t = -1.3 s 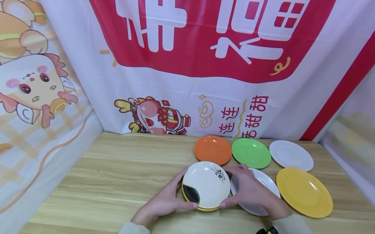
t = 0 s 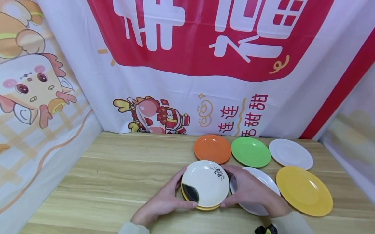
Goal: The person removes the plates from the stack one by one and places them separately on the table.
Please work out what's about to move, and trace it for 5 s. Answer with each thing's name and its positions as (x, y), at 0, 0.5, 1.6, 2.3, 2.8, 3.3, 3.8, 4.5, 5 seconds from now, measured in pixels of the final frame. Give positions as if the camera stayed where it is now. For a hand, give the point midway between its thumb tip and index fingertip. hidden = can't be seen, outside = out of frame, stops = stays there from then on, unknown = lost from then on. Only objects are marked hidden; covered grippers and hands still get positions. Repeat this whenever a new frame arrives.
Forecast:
cream plate with dark green patch and floral print: (206, 183) (205, 183) (186, 166) (175, 152) (174, 147) stops
left hand: (191, 181) (187, 178) (165, 160) (155, 153) (154, 148) (155, 148) (157, 148) (158, 151) (158, 151)

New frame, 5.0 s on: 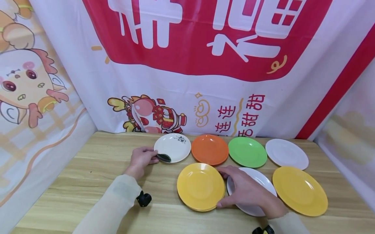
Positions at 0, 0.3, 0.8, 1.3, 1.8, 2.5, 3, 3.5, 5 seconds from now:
small yellow plate: (201, 187) (201, 187) (201, 187) (201, 187) (201, 187) (201, 187) (201, 186) (200, 186) (192, 184)
left hand: (154, 151) (154, 151) (150, 147) (157, 143) (167, 157) (178, 180) (178, 181) (178, 181) (170, 176)

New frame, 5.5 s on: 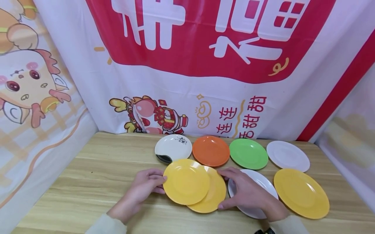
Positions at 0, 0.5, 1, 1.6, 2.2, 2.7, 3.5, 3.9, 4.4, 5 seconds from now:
small yellow plate: (186, 182) (174, 182) (160, 183) (156, 183) stops
left hand: (164, 176) (151, 177) (138, 179) (134, 180) (134, 180) (133, 182) (130, 177) (142, 177) (169, 192) (175, 182)

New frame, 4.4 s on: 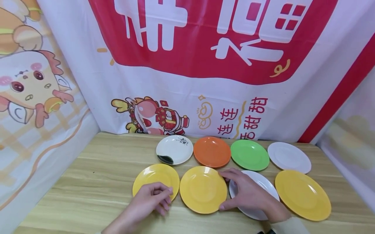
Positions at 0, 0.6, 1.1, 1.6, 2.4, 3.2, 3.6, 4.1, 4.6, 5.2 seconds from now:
left hand: (171, 192) (176, 182) (180, 183) (180, 182) (182, 181) (184, 178) (184, 178) (183, 175) stops

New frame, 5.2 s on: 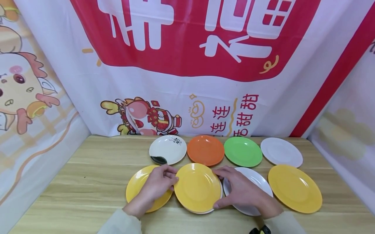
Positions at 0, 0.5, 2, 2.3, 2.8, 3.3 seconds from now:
small yellow plate: (197, 187) (197, 187) (172, 170) (163, 167) (138, 160) (125, 161)
left hand: (175, 175) (175, 174) (148, 165) (138, 164) (117, 163) (105, 165)

